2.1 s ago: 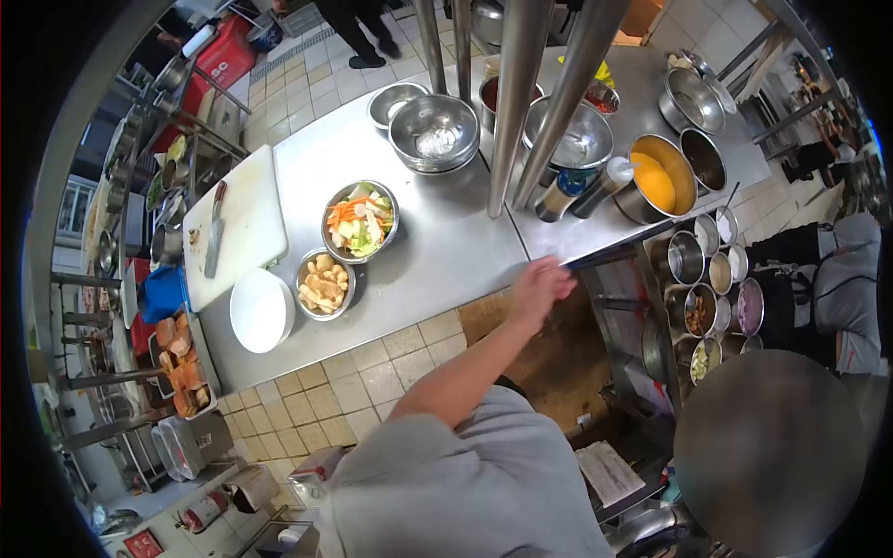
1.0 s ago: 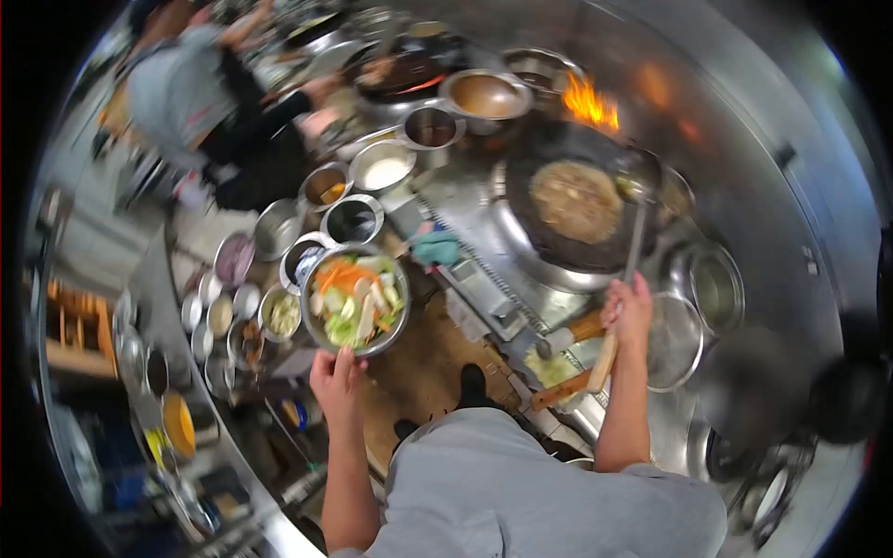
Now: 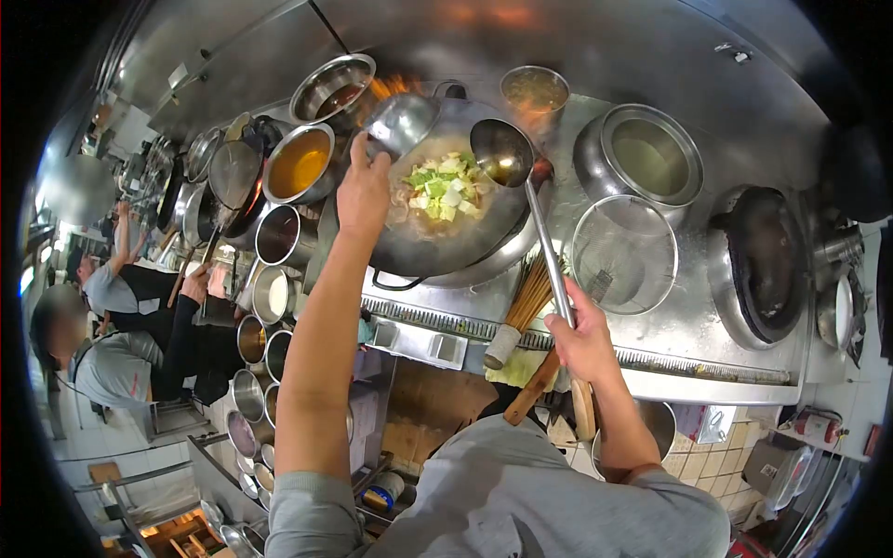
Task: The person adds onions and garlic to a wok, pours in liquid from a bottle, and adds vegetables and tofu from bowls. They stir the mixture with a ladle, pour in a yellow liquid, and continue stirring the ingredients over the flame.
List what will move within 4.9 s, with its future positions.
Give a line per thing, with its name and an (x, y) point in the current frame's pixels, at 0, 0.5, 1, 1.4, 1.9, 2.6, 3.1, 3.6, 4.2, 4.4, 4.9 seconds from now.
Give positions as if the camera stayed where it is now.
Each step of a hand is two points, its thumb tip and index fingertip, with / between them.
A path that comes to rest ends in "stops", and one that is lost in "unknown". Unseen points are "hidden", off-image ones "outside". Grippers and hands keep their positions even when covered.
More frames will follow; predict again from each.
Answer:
larger steel bowl of chopped vegetables: (398, 126) (367, 152) (282, 268) (355, 529) outside outside hidden hidden hidden hidden hidden
small steel bowl of fried tofu: outside outside outside outside outside outside outside (338, 277) (341, 183) (288, 347) hidden
steel ladle with wooden handle: (541, 237) (500, 232) (474, 221) (454, 240) hidden hidden (447, 254) (515, 238) (521, 251) (482, 250) (449, 253)
left hand: (383, 172)/(383, 168) (359, 193)/(347, 202) (284, 326)/(286, 330) (365, 552)/(369, 549) outside outside outside (328, 315)/(331, 324) (337, 227)/(333, 231) (298, 391)/(296, 388) (392, 547)/(394, 542)
right hand: (549, 320)/(560, 278) (510, 299)/(518, 261) (484, 271)/(493, 238) (465, 278)/(471, 246) (411, 262)/(409, 245) (381, 267)/(380, 254) (442, 282)/(451, 257) (521, 299)/(534, 263) (526, 315)/(539, 279) (488, 292)/(497, 260) (454, 282)/(466, 249)

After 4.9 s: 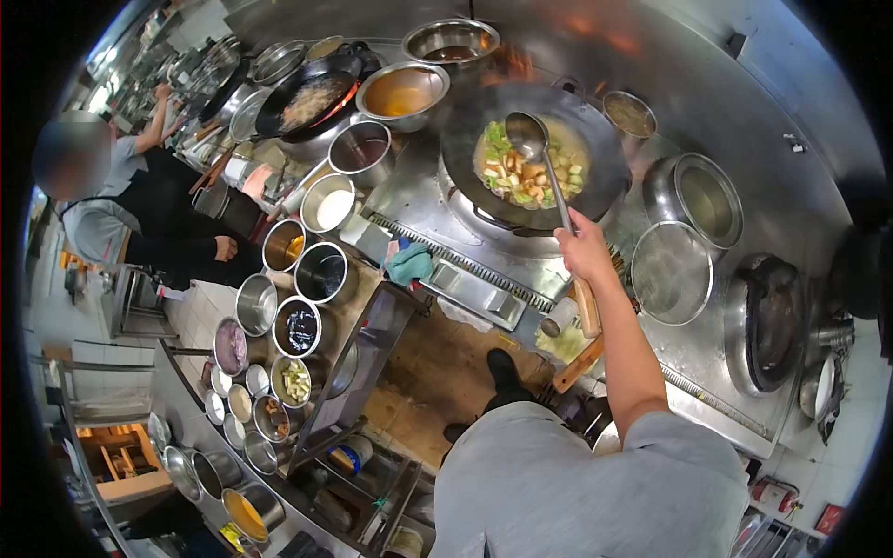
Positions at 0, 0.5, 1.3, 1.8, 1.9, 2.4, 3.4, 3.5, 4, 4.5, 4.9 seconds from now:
steel ladle with wooden handle: (561, 209) (575, 260) (571, 216) (559, 188) (555, 181) (589, 194) (713, 165) (715, 161) (707, 239) (711, 259) (651, 299)
left hand: (371, 513)/(371, 508) (377, 481)/(379, 477) (385, 473)/(388, 473) (383, 474)/(386, 476) (385, 443)/(385, 444) (437, 310)/(438, 308) (453, 311)/(434, 322) (454, 312)/(433, 326) (450, 323)/(431, 326) (452, 321)/(440, 319) (447, 324)/(450, 325)
right hand: (561, 234)/(573, 213) (583, 309)/(593, 271) (571, 252)/(580, 230) (562, 214)/(566, 187) (557, 213)/(565, 183) (577, 235)/(595, 220) (712, 165)/(715, 171) (715, 169)/(716, 175) (702, 245)/(701, 248) (718, 278)/(710, 266) (661, 341)/(653, 323)

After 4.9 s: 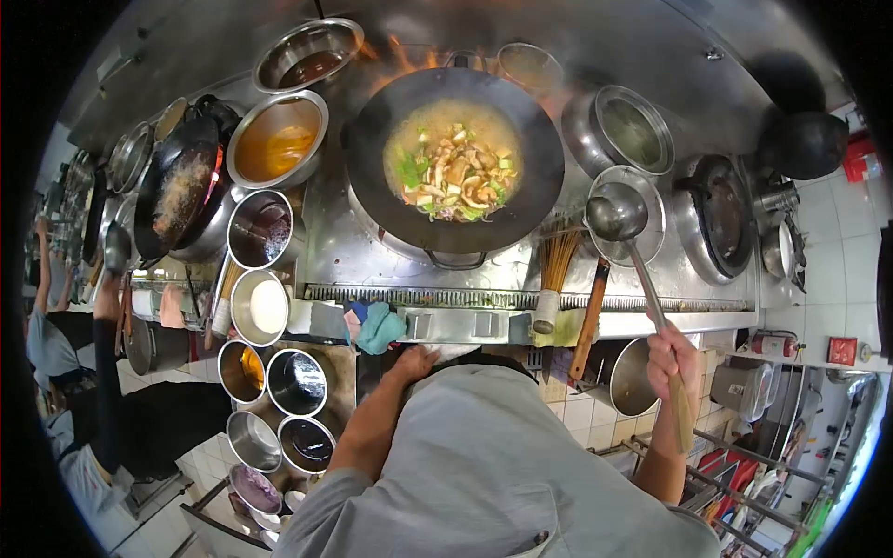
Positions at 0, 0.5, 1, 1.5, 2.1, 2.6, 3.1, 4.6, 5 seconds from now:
steel ladle with wooden handle: (647, 290) (616, 324) (412, 329) (312, 333) (376, 297) (406, 299) (390, 295) (303, 338) (290, 331)
left hand: (436, 358)/(437, 356) (436, 356)/(426, 353) (408, 367)/(403, 360) (391, 376)/(383, 367) (366, 375)/(362, 369) (345, 352)/(339, 347) (343, 356)/(335, 350) (280, 334)/(243, 350) (280, 336)/(245, 350)
right hand: (669, 327)/(656, 312) (653, 415)/(629, 379) (482, 385)/(447, 357) (345, 368)/(328, 335) (416, 348)/(396, 310) (447, 346)/(432, 314) (438, 346)/(422, 308) (346, 361)/(331, 331) (342, 353)/(322, 325)

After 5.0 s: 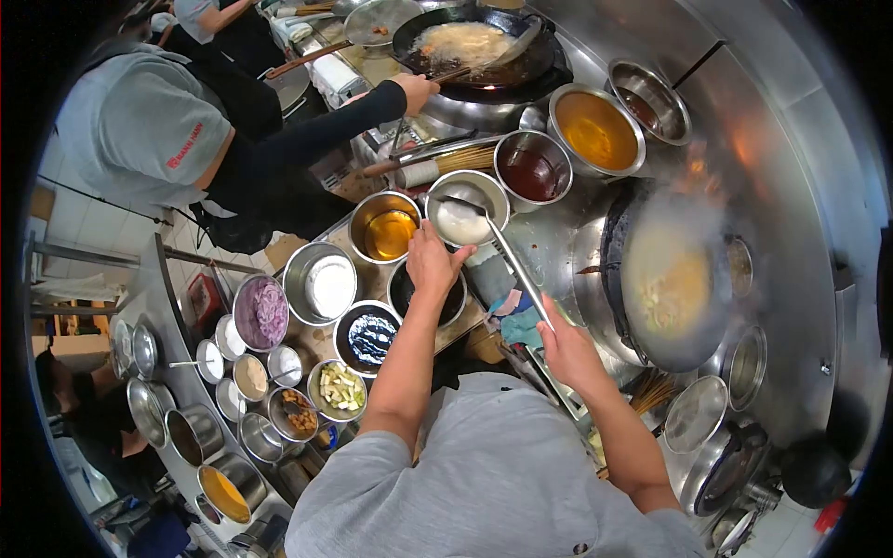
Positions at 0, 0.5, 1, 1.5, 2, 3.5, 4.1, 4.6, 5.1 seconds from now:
steel ladle with wooden handle: (516, 268) (517, 277) (527, 285) (523, 265) (519, 279) (532, 285) (520, 273) (522, 281) (526, 270)
right hand: (542, 329)/(546, 294) (538, 332)/(540, 304) (542, 328)/(545, 301) (542, 313)/(545, 288) (542, 324)/(539, 296) (556, 313)/(548, 299) (541, 316)/(543, 289) (543, 323)/(537, 302) (551, 321)/(553, 289)

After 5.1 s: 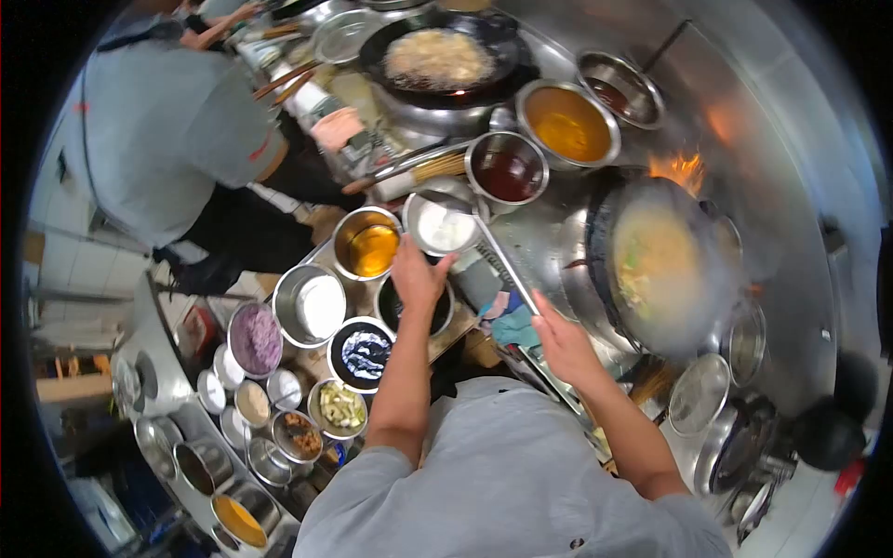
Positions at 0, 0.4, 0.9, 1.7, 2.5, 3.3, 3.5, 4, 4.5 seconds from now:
steel ladle with wooden handle: (508, 272) (513, 286) (523, 285) (510, 287) (529, 279) (510, 281) stops
right hand: (537, 320)/(537, 288) (526, 313)/(525, 290) (542, 317)/(532, 296) (523, 321)/(522, 295) (544, 318)/(543, 287) (525, 317)/(524, 292) (525, 314)/(519, 293) (535, 322)/(530, 293) (522, 317)/(525, 285)

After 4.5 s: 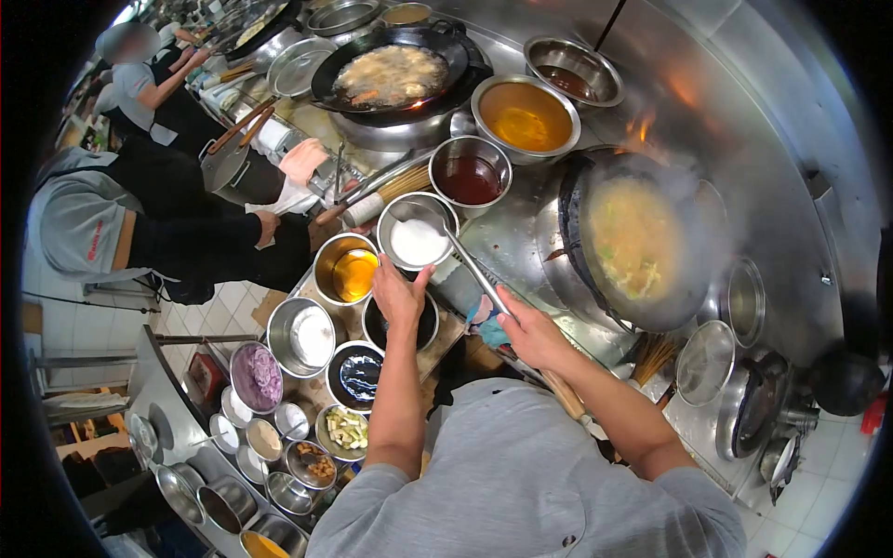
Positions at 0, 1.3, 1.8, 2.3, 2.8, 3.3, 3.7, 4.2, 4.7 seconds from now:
steel ladle with wooden handle: (484, 283) (503, 291) (485, 283) (491, 287) (490, 284) (483, 287) (489, 289) (496, 286) (564, 302)
left hand: (429, 269)/(385, 258) (434, 271)/(386, 257) (429, 269)/(388, 260) (433, 270)/(385, 257) (430, 268)/(394, 265) (433, 271)/(385, 256) (434, 270)/(385, 256) (431, 268)/(394, 265) (462, 278)/(420, 252)
right hand: (502, 318)/(501, 286) (528, 315)/(512, 300) (505, 316)/(504, 285) (516, 313)/(502, 298) (509, 318)/(502, 299) (503, 317)/(495, 300) (515, 318)/(500, 303) (519, 319)/(506, 301) (593, 332)/(578, 320)

